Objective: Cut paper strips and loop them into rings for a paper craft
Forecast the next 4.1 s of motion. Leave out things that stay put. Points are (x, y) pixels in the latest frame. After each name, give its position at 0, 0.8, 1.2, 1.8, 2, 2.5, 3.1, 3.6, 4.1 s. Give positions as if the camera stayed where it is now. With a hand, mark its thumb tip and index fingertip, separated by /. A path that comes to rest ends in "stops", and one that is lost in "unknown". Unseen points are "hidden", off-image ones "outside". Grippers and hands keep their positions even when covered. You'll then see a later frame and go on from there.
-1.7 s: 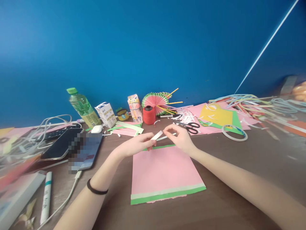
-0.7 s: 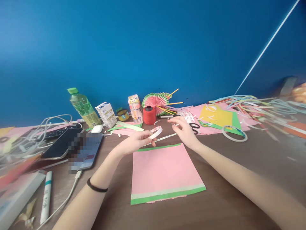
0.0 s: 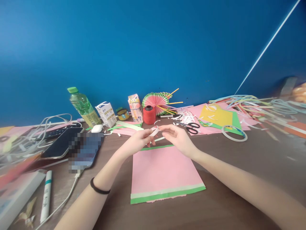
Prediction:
left hand: (156, 137)/(158, 138) (153, 140)/(159, 138) (150, 136)/(153, 141) (149, 135)/(149, 141) (146, 133)/(144, 138) (147, 137)/(150, 138) (145, 135)/(149, 135) (146, 142)/(152, 142) (149, 137)/(152, 141)
right hand: (164, 134)/(160, 130) (166, 130)/(167, 133) (166, 131)/(167, 134) (165, 134)/(166, 137) (168, 130)/(170, 133) (167, 129)/(169, 131) (170, 130)/(171, 132) (169, 133)/(171, 133) (165, 134)/(165, 136)

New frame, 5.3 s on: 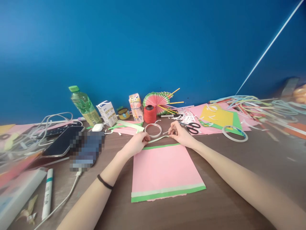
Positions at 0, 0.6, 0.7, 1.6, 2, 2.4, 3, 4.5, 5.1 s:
pale green paper strip: (159, 139) (160, 140) (159, 139) (161, 140) (163, 149) (161, 145) (161, 144) (162, 145) (164, 144)
left hand: (146, 143)/(149, 142) (147, 144)/(151, 142) (147, 144)/(151, 142) (152, 143)/(154, 144) (158, 150)/(157, 150) (153, 149)/(155, 147) (154, 148)/(160, 149) (163, 142)/(166, 144) (164, 142)/(167, 144)
right hand: (171, 136)/(172, 130) (172, 136)/(172, 130) (172, 136)/(172, 130) (168, 138)/(170, 131) (168, 135)/(171, 129) (168, 142)/(170, 132) (170, 136)/(169, 129) (163, 141)/(167, 135) (164, 139)/(168, 135)

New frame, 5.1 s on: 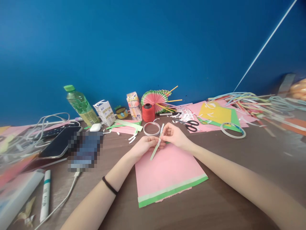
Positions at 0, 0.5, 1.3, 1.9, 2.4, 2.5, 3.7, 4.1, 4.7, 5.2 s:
thin roll of white tape: (152, 129) (152, 129) (152, 129) (152, 129) (152, 129) (152, 129) (152, 129) (152, 129) (154, 125) (158, 134)
pale green paper strip: (159, 142) (159, 142) (159, 142) (159, 141) (160, 141) (160, 141) (163, 137) (167, 134) stops
pink paper sheet with green edges: (168, 170) (168, 170) (168, 170) (168, 170) (168, 170) (168, 170) (165, 171) (162, 169) (163, 172) (163, 172)
left hand: (161, 141)/(164, 142) (162, 141)/(164, 142) (161, 141)/(165, 141) (161, 148)/(164, 141) (162, 149)/(165, 139) (161, 150)/(165, 137) (160, 146)/(163, 142) (146, 134)/(150, 131) (151, 130)/(152, 130) (159, 132)/(162, 129)
right hand: (161, 138)/(165, 133) (161, 138)/(165, 133) (160, 138)/(164, 134) (161, 135)/(164, 133) (163, 133)/(164, 134) (163, 133)/(164, 134) (167, 130)/(168, 125) (168, 131)/(168, 129) (169, 129)/(169, 130) (166, 134)/(159, 124)

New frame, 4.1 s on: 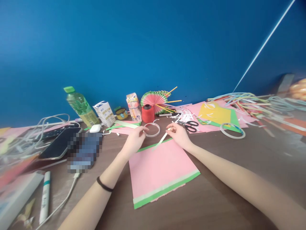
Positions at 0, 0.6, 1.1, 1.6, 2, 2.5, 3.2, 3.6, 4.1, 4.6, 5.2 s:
thin roll of white tape: (152, 130) (153, 126) (157, 135) (157, 132) (155, 131) (149, 126) (154, 133) (153, 133) (152, 130) (147, 133) (145, 132)
pale green paper strip: (165, 135) (164, 136) (164, 136) (164, 136) (164, 136) (164, 136) (164, 136) (164, 136) (164, 136) (164, 136) (160, 139)
left hand: (145, 134)/(149, 132) (150, 131)/(151, 131) (157, 132)/(161, 129) (159, 137)/(160, 126) (159, 141)/(160, 124) (153, 136)/(159, 125) (156, 137)/(160, 137) (153, 134)/(158, 136) (150, 131)/(156, 131) (143, 139)/(149, 136) (149, 145)/(150, 146)
right hand: (167, 131)/(167, 130) (168, 130)/(168, 130) (165, 134)/(157, 125) (166, 135)/(158, 125) (166, 137)/(156, 128) (168, 135)/(157, 127) (164, 133)/(165, 133) (164, 134)/(167, 136) (167, 130)/(170, 132) (166, 132)/(167, 132) (165, 135)/(165, 132)

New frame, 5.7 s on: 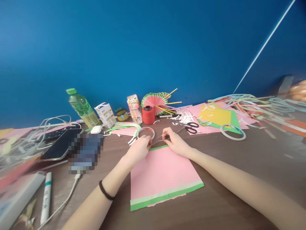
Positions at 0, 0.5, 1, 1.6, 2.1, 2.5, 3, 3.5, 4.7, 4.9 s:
pale green paper strip: (159, 141) (162, 137) (162, 140) (163, 139) (161, 141) (165, 132) stops
left hand: (148, 146)/(151, 146) (154, 142)/(158, 146) (151, 145)/(155, 145) (158, 144)/(159, 149) (160, 145)/(161, 147) (160, 147)/(162, 148) (159, 147)/(163, 148) (160, 146)/(162, 148) (161, 149)/(163, 148) (161, 149)/(163, 145)
right hand: (167, 140)/(163, 136) (169, 137)/(164, 130) (169, 136)/(166, 129) (166, 133)/(166, 133) (159, 143)/(163, 140) (159, 143)/(163, 141) (159, 143)/(163, 142) (159, 143)/(163, 142) (160, 139)/(162, 141) (160, 139)/(162, 141)

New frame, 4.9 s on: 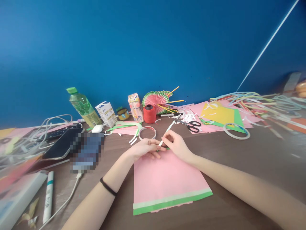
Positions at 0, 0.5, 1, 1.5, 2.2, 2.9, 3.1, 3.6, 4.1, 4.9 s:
pale green paper strip: (166, 133) (166, 133) (163, 139) (163, 137) (166, 129) (165, 129) (164, 129) (165, 129) (164, 129) (162, 131)
left hand: (163, 148)/(166, 145) (162, 148)/(165, 143) (158, 144)/(155, 148) (157, 144)/(155, 148) (159, 144)/(162, 147) (158, 143)/(162, 146) (158, 143)/(161, 146) (159, 144)/(161, 147) (158, 142)/(161, 145) (158, 142)/(162, 144)
right hand: (163, 139)/(164, 140) (163, 139)/(161, 135) (163, 139)/(162, 139) (167, 136)/(164, 134) (164, 142)/(162, 145) (164, 141)/(161, 143) (164, 142)/(160, 143) (164, 141)/(161, 143) (165, 137)/(162, 137) (165, 138)/(161, 136)

